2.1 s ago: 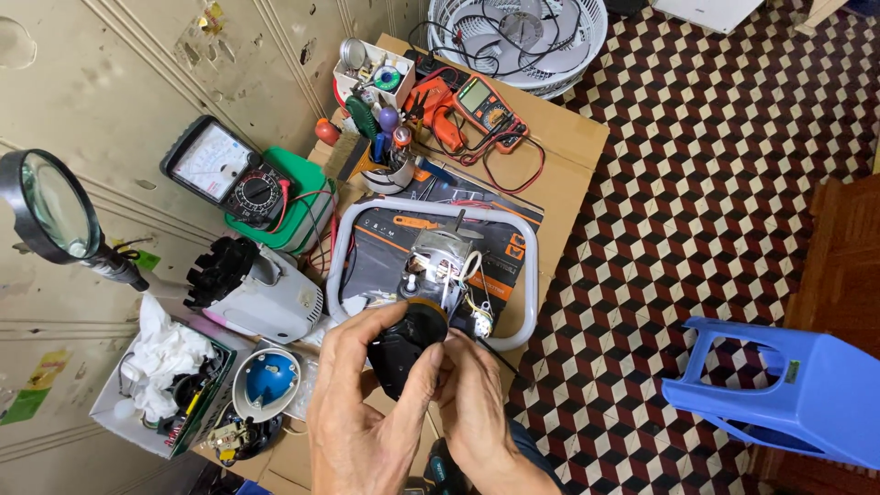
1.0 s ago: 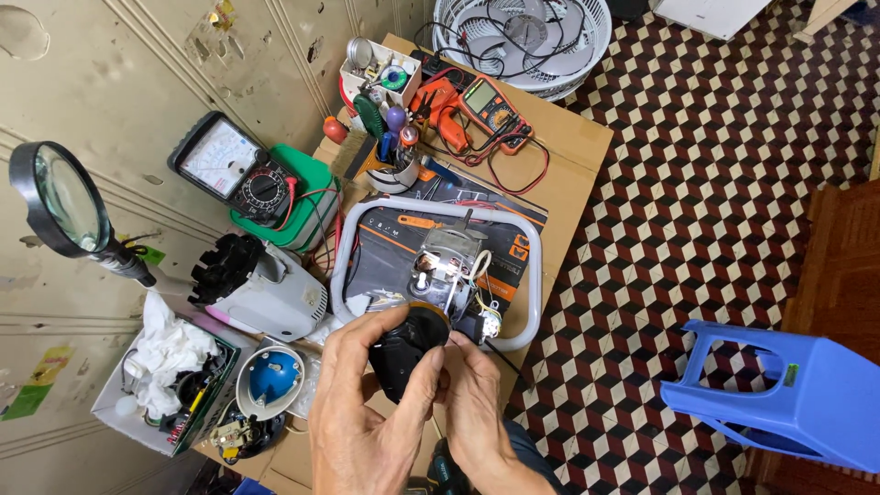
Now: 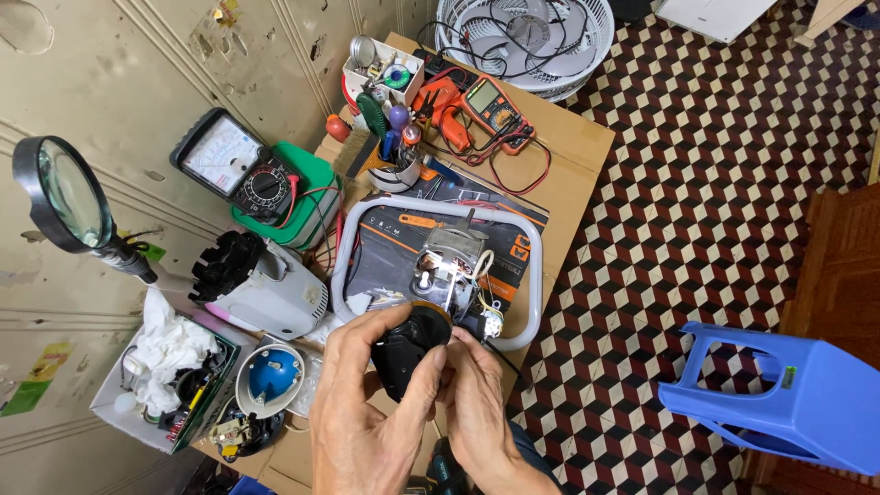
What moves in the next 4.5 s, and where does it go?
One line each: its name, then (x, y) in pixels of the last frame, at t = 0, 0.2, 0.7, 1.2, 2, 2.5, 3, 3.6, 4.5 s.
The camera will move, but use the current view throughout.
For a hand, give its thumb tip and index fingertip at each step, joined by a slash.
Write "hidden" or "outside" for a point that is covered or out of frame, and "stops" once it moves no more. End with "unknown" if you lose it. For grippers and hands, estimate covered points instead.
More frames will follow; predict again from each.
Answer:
black headlamp with orange rim: (410, 349) (409, 350) (414, 320) (415, 313) (404, 312) (407, 311) (404, 312) (409, 315) (399, 332)
left hand: (438, 356)/(401, 307) (437, 357)/(399, 302) (442, 325)/(406, 279) (443, 315)/(399, 269) (429, 312)/(387, 271) (433, 310)/(390, 270) (431, 313)/(388, 274) (433, 313)/(390, 274) (426, 333)/(385, 297)
right hand: (451, 340)/(437, 340) (452, 341)/(435, 335) (457, 329)/(442, 346) (457, 328)/(442, 342) (478, 319)/(435, 331) (492, 334)/(435, 346) (474, 328)/(451, 334) (486, 323)/(451, 332) (482, 322)/(491, 272)

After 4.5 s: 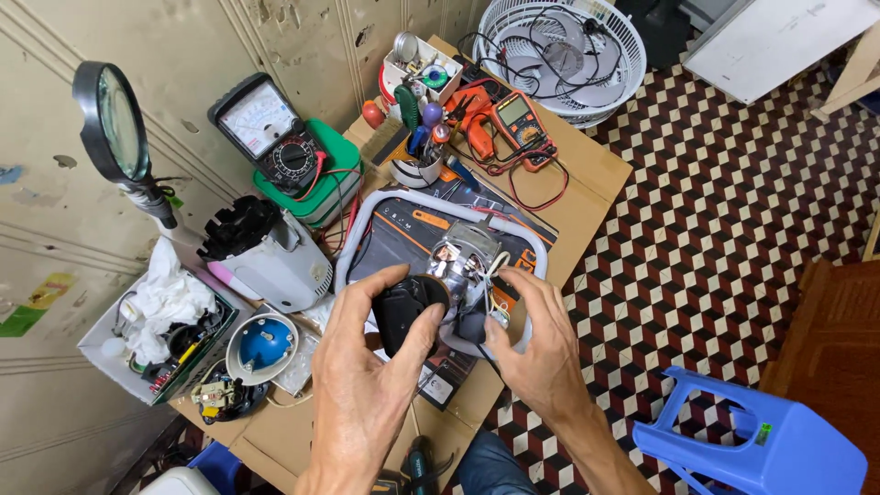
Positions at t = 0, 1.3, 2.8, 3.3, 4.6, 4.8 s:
black headlamp with orange rim: (410, 311) (424, 306) (428, 356) (445, 360) (422, 329) (434, 306)
fan motor on white tubular stand: (466, 261) (467, 274) (460, 241) (461, 238) (462, 224) (461, 224)
left hand: (436, 315)/(401, 276) (451, 311)/(419, 263) (452, 353)/(397, 328) (472, 359)/(415, 333) (441, 326)/(390, 303) (448, 307)/(396, 283)
right hand: (486, 321)/(503, 272) (489, 271)/(490, 260) (492, 226)/(497, 212) (496, 225)/(495, 212) (478, 221)/(445, 198) (477, 222)/(440, 203)

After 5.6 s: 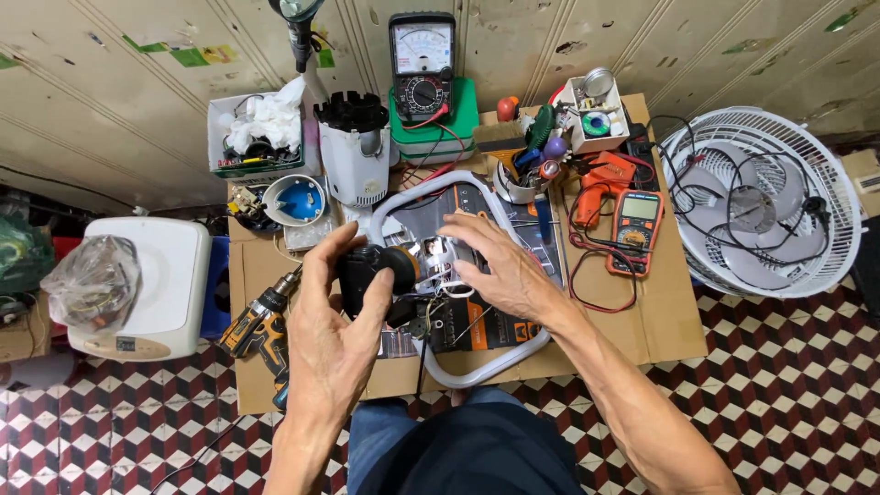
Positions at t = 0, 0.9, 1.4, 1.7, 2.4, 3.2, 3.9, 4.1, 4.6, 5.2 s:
black headlamp with orange rim: (375, 279) (368, 282) (361, 299) (355, 301) (351, 301) (348, 299) (353, 296) (349, 296) (344, 296) (353, 309)
left hand: (387, 278)/(352, 228) (376, 284)/(338, 240) (372, 300)/(335, 257) (370, 298)/(335, 256) (365, 300)/(327, 258) (357, 299)/(324, 257) (364, 296)/(330, 256) (359, 296)/(325, 257) (354, 293)/(323, 254) (366, 309)/(330, 262)
right hand: (461, 267)/(444, 231) (454, 275)/(435, 240) (450, 272)/(434, 241) (453, 274)/(435, 246) (456, 276)/(437, 249) (456, 277)/(439, 243) (456, 278)/(436, 243) (458, 280)/(441, 244) (452, 281)/(438, 246) (501, 262)/(503, 216)

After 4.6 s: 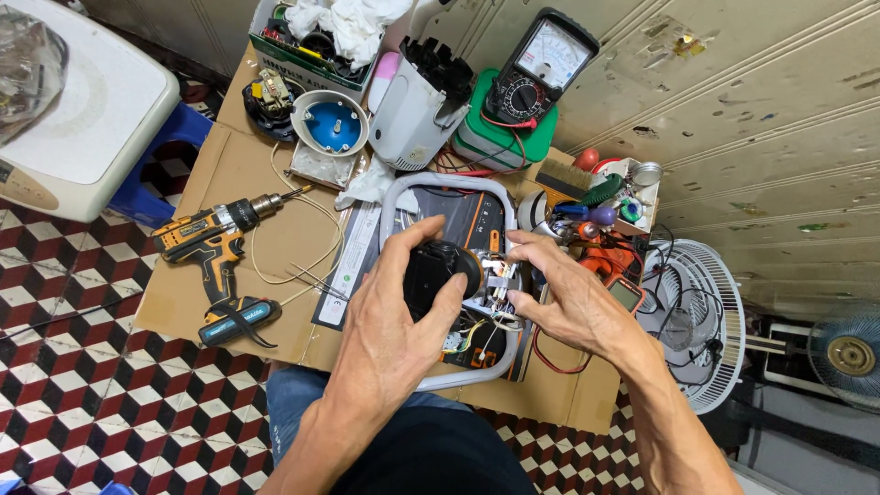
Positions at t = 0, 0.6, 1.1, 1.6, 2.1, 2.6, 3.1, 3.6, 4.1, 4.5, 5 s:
black headlamp with orange rim: (440, 278) (449, 298) (418, 291) (219, 209) (300, 257) (410, 260) (422, 281) (422, 286) (419, 299) (416, 298) (424, 309)
long metal tweezers: (319, 282) (319, 282) (319, 282) (319, 282) (354, 338) (408, 425) (539, 378) (571, 293) (506, 266) (498, 264) (482, 264)
left hand: (457, 282)/(432, 221) (466, 304)/(442, 235) (435, 302)/(429, 239) (229, 209)/(235, 145) (296, 275)/(313, 210) (415, 281)/(429, 229) (435, 307)/(444, 250) (435, 311)/(429, 255) (436, 327)/(432, 266) (437, 330)/(436, 266) (444, 341)/(444, 273)
right hand: (510, 299)/(509, 258) (572, 306)/(591, 262) (560, 400)/(571, 380) (326, 320)/(330, 314) (351, 295)/(359, 292) (429, 468)/(431, 429) (613, 410)/(593, 397) (596, 316)/(614, 306) (521, 295)/(528, 268) (518, 296)/(523, 267) (503, 302)/(505, 269)

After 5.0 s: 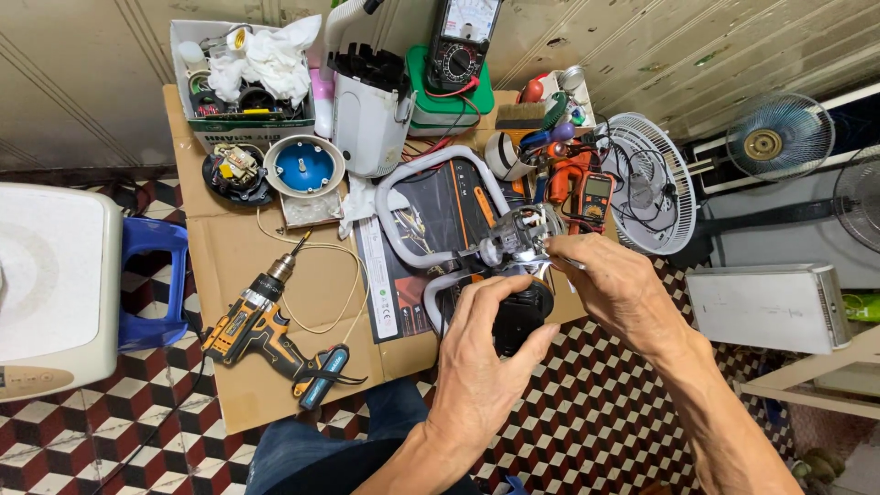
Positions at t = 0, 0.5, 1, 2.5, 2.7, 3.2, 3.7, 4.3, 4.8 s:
black headlamp with orange rim: (521, 315) (519, 316) (521, 320) (518, 319) (517, 316) (514, 313) (507, 309) (506, 307) (486, 294)
long metal tweezers: (565, 260) (555, 259) (550, 261) (577, 240) (591, 238) (607, 244) (627, 247) (630, 248) (748, 298)
left hand: (554, 332)/(521, 277) (550, 334)/(519, 282) (553, 339)/(523, 285) (547, 334)/(520, 287) (545, 331)/(518, 284) (539, 326)/(513, 283) (528, 319)/(503, 274) (523, 318)/(503, 276) (501, 308)/(481, 267)
right hand: (559, 270)/(554, 244) (562, 267)/(556, 245) (561, 263)/(548, 244) (571, 244)/(573, 232) (582, 242)/(586, 231) (594, 246)/(599, 233) (613, 246)/(618, 232) (612, 250)/(621, 234) (750, 294)/(730, 280)

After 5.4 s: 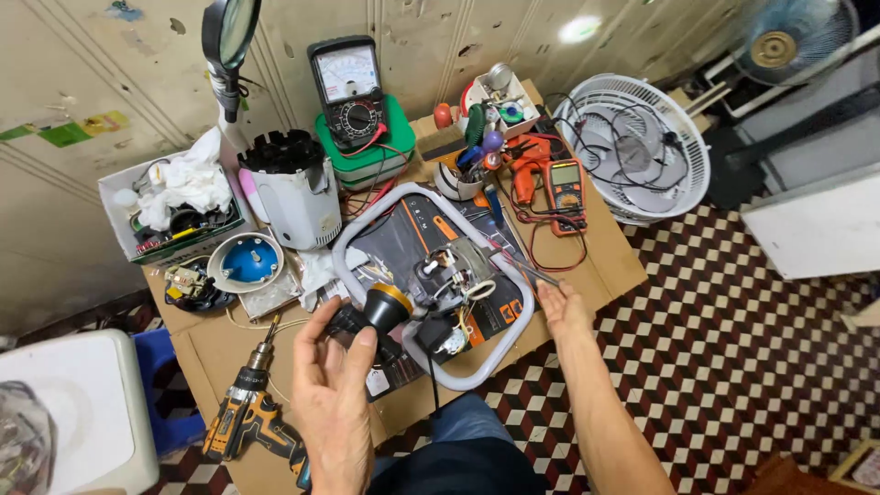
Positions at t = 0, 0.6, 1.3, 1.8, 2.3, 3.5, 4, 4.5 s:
black headlamp with orange rim: (371, 318) (487, 302) (524, 234) (511, 232) (514, 231) (509, 227) stops
long metal tweezers: (529, 269) (521, 252) hidden hidden hidden hidden hidden hidden
left hand: (371, 339)/(338, 304) (522, 318)/(468, 308) (430, 293)/(420, 260) (445, 285)/(439, 249) stops
right hand: (562, 281)/(557, 282) (544, 338)/(538, 283) (541, 224)/(526, 216) (530, 226)/(519, 222) (535, 226)/(521, 213) (530, 220)/(519, 219) stops

